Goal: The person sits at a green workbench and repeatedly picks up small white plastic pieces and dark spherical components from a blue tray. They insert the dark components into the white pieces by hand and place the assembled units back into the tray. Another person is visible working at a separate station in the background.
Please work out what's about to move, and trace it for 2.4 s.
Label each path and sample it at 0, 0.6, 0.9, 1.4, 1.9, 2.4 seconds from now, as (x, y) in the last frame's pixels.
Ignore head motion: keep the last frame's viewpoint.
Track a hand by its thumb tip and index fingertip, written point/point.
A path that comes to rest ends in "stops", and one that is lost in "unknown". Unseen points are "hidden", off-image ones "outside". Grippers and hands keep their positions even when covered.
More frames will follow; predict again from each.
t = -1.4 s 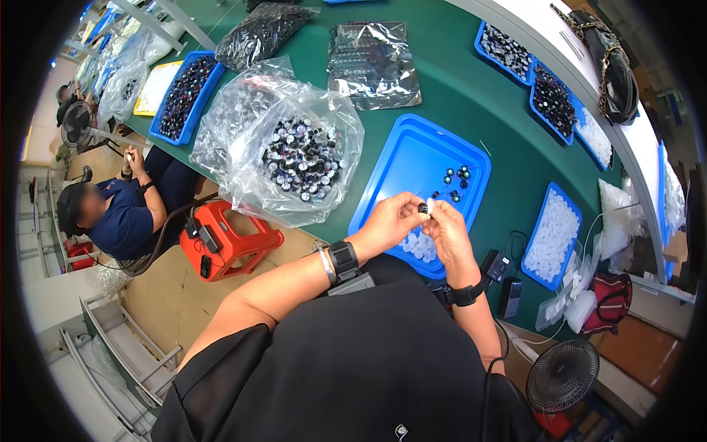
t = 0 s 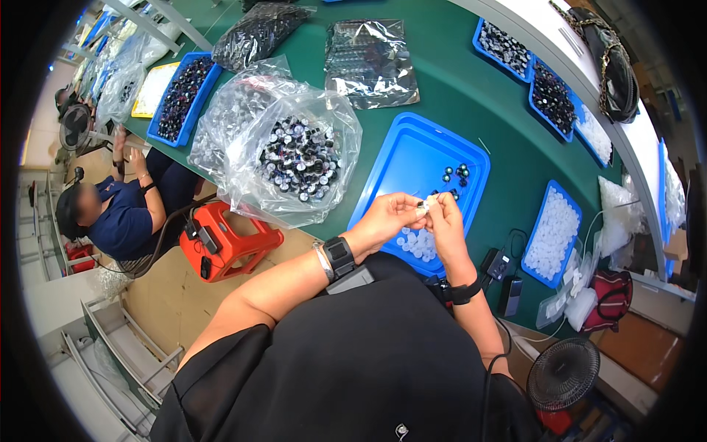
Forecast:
dark spherical component: (423, 208) (413, 213) (428, 212) (446, 211) (443, 215) (457, 221)
left hand: (422, 209)/(424, 208) (409, 202)/(418, 216) (371, 202)/(380, 212) (400, 214)/(402, 210) (407, 227)/(410, 222) (416, 188)/(426, 190)
right hand: (432, 198)/(430, 207) (407, 219)/(414, 213) (392, 230)/(398, 222) (442, 213)/(447, 206) (448, 208)/(447, 209) (441, 205)/(442, 207)

